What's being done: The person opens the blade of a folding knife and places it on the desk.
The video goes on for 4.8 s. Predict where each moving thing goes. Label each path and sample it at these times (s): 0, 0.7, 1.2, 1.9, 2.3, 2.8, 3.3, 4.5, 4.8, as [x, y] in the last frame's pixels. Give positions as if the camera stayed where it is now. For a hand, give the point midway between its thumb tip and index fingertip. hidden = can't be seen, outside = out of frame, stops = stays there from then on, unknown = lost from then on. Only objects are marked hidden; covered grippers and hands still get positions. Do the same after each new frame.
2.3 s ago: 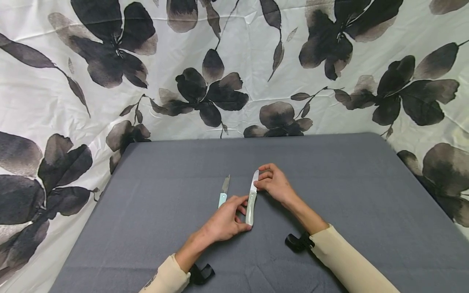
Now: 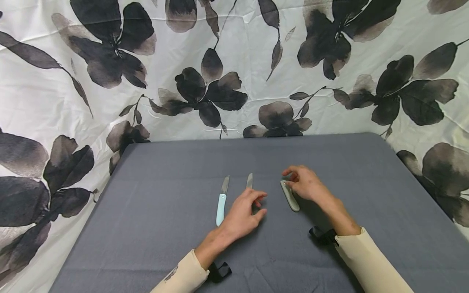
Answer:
pale green folding knife: [290, 196] [286, 196] [281, 195] [280, 196] [280, 192] [279, 184] [276, 180] [272, 184] [272, 185]
left hand: [273, 203] [281, 207] [281, 206] [283, 208] [282, 202] [281, 193] [280, 191] [275, 186] [275, 187]
right hand: [290, 180] [292, 187] [292, 190] [290, 189] [287, 183] [285, 175] [284, 175] [281, 178] [281, 180]

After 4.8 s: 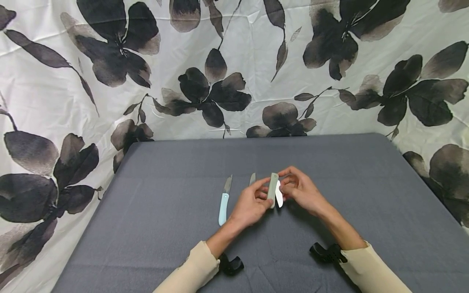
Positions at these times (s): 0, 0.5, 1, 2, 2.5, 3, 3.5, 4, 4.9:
left hand: [278, 190] [275, 188] [273, 185] [271, 190] [272, 190] [272, 191] [271, 193] stops
right hand: [284, 182] [280, 181] [279, 183] [280, 187] [282, 187] [283, 187] [284, 190] [287, 191] [288, 192]

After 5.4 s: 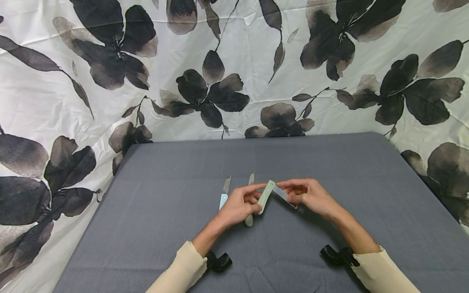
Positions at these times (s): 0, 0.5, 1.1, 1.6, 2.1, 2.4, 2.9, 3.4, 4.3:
pale green folding knife: [270, 190] [271, 190] [272, 192] [272, 193] [272, 196] [272, 197] [272, 199] [273, 203] [274, 209]
left hand: [271, 197] [270, 198] [270, 200] [269, 203] [268, 205] [268, 206] [267, 207] [266, 210] [264, 215]
right hand: [288, 192] [289, 193] [290, 194] [291, 196] [291, 197] [293, 198] [291, 199] [291, 202] [291, 206]

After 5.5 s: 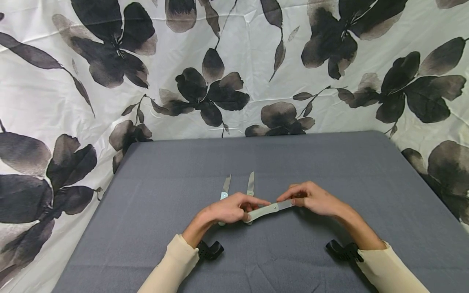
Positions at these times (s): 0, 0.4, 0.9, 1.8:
pale green folding knife: [274, 208] [277, 199] [283, 194] [283, 195]
left hand: [265, 213] [270, 207] [280, 204] [285, 210]
right hand: [290, 202] [292, 185] [298, 174] [297, 173]

